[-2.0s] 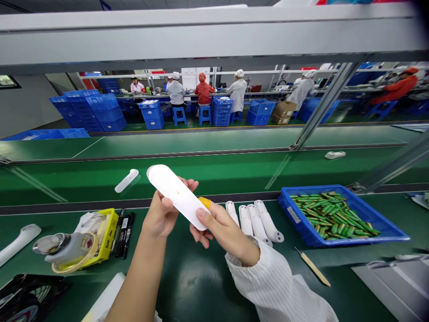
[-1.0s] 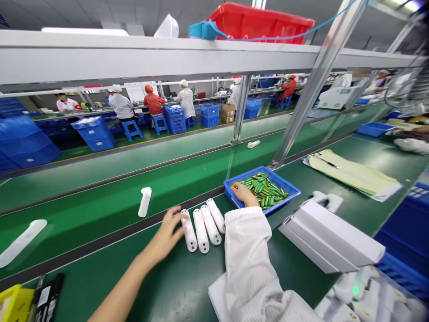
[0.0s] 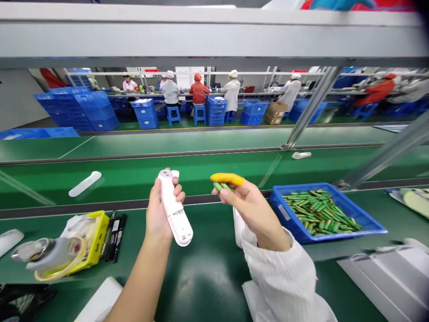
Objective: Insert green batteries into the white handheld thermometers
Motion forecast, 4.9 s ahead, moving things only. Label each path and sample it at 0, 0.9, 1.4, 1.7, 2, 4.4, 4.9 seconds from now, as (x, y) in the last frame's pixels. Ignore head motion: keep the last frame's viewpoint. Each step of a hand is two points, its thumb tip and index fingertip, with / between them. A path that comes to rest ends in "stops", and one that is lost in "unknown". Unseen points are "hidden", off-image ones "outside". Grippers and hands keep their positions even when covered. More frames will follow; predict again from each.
white handheld thermometer: (174, 207) (159, 211) (157, 206) (158, 209) (149, 208) (169, 185) (174, 183)
pair of green batteries: (221, 187) (181, 226) (178, 220) (185, 221) (175, 226) hidden hidden
left hand: (160, 179)/(168, 172) (143, 182)/(152, 177) (143, 180)/(150, 175) (151, 180)/(158, 177) (137, 189)/(148, 187) (167, 194)/(162, 186) (242, 261)/(248, 245)
right hand: (218, 189)/(214, 178) (185, 212)/(182, 208) (193, 208)/(187, 203) (187, 219)/(185, 209) (174, 229)/(166, 214) (281, 198)/(289, 201) (281, 195)/(277, 195)

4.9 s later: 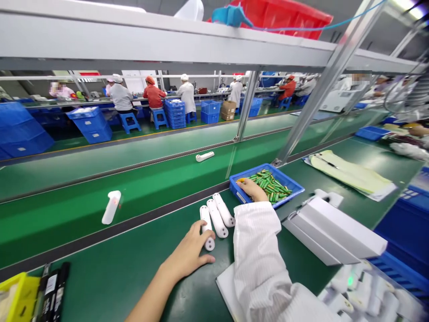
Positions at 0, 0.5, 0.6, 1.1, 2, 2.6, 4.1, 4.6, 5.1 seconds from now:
white handheld thermometer: (207, 227) (178, 215) (163, 214) (107, 242) (100, 243) (90, 247) (133, 207) (151, 183) (129, 194)
white handheld thermometer: (204, 156) (204, 156) (204, 156) (204, 156) (204, 156) (204, 156) (204, 156) (204, 156) (147, 161)
pair of green batteries: hidden hidden (233, 175) (135, 257) (134, 236) (113, 262) hidden hidden hidden
left hand: (212, 258)/(215, 239) (174, 213)/(169, 198) (150, 202)/(150, 191) (69, 216)/(84, 200) (55, 222)/(70, 210) (53, 233)/(71, 224) (132, 200)/(142, 192) (156, 188)/(152, 184) (128, 180)/(124, 176)
right hand: (237, 183)/(235, 184) (238, 174)/(238, 177) (232, 168)/(233, 170) (133, 235)/(133, 235) (134, 233)/(133, 230) (108, 275)/(100, 257) (181, 192)/(182, 199) (239, 185)/(246, 186) unknown

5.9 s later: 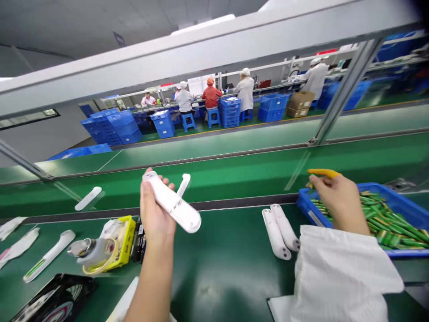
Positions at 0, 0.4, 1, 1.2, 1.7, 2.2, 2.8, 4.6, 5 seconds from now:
white handheld thermometer: (172, 202) (158, 220) (156, 220) (161, 220) (163, 219) (158, 217) (163, 198) hidden (195, 192)
pair of green batteries: (311, 189) (222, 213) (185, 233) (185, 234) (207, 228) (185, 229) hidden hidden hidden
left hand: (143, 179)/(150, 170) (149, 186)/(156, 178) (146, 188)/(153, 180) (144, 189)/(152, 182) (153, 190)/(159, 184) (150, 194)/(154, 190) (177, 194)/(181, 177) unknown
right hand: (307, 179)/(309, 184) (226, 207)/(211, 198) (183, 248)/(186, 239) (182, 242)/(195, 244) (203, 216)/(210, 207) (176, 253)/(175, 220) (201, 215)/(197, 202) (310, 204)/(315, 206) (311, 206)/(311, 210)

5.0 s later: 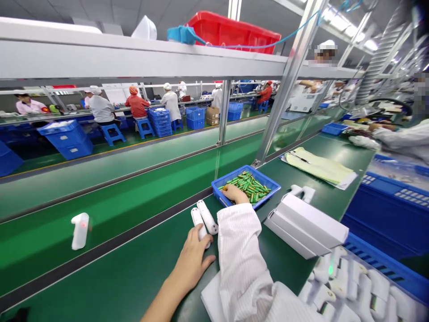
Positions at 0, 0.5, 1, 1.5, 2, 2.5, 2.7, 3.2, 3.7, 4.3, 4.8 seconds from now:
white handheld thermometer: (199, 224) (157, 227) (75, 264) (27, 284) outside outside outside hidden hidden hidden outside
pair of green batteries: hidden hidden (174, 183) (89, 265) (97, 275) (90, 271) (95, 267) hidden hidden hidden hidden
left hand: (209, 255)/(213, 244) (152, 227)/(146, 211) (61, 234)/(74, 219) (24, 246)/(41, 229) outside/(24, 236) outside/(14, 244) (10, 261)/(37, 241) outside/(34, 235) (23, 270)/(65, 227) (102, 238)/(106, 206) (101, 228)/(104, 212)
right hand: (220, 192)/(221, 195) (222, 193)/(218, 192) (173, 184)/(172, 175) (90, 263)/(90, 258) (80, 294)/(89, 279) (85, 264)/(90, 264) (85, 274)/(91, 260) (92, 265)/(73, 255) (91, 253)/(87, 250) (99, 241)/(113, 246) (222, 184)/(228, 184)

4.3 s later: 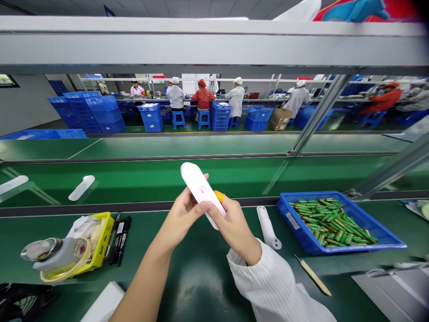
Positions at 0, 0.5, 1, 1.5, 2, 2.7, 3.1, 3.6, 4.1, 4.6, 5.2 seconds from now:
white handheld thermometer: (203, 194) (189, 188) (198, 183) (200, 189) (211, 187) stops
white handheld thermometer: (268, 227) (268, 227) (268, 227) (268, 227) (268, 227) (242, 224) (178, 212) (172, 216) (175, 215) (176, 217) (182, 213)
pair of green batteries: hidden hidden hidden hidden hidden (297, 180) (223, 201) (186, 234) (213, 222) (210, 214) (182, 228)
left hand: (210, 200)/(207, 176) (187, 190)/(187, 179) (188, 191)/(184, 184) (182, 200)/(179, 191) (198, 198)/(193, 188) (238, 221)/(237, 209) (163, 183)/(171, 172) (151, 184)/(162, 173) (155, 186)/(165, 181) (157, 185)/(167, 181) (165, 180)/(174, 180)
right hand: (204, 201)/(204, 209) (294, 200)/(301, 204) unknown

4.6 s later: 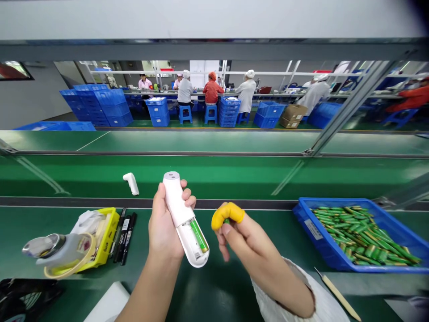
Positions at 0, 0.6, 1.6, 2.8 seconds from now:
white handheld thermometer: (185, 220) (191, 216) (87, 268) (79, 265)
pair of green batteries: (227, 223) (192, 236) (105, 255) hidden
left hand: (164, 184)/(176, 181) (174, 179)/(183, 179) (61, 291)/(73, 264) (84, 263)/(82, 250)
right hand: (219, 223)/(211, 231) (202, 254)/(187, 260) (92, 255)/(98, 253) (97, 251)/(102, 250)

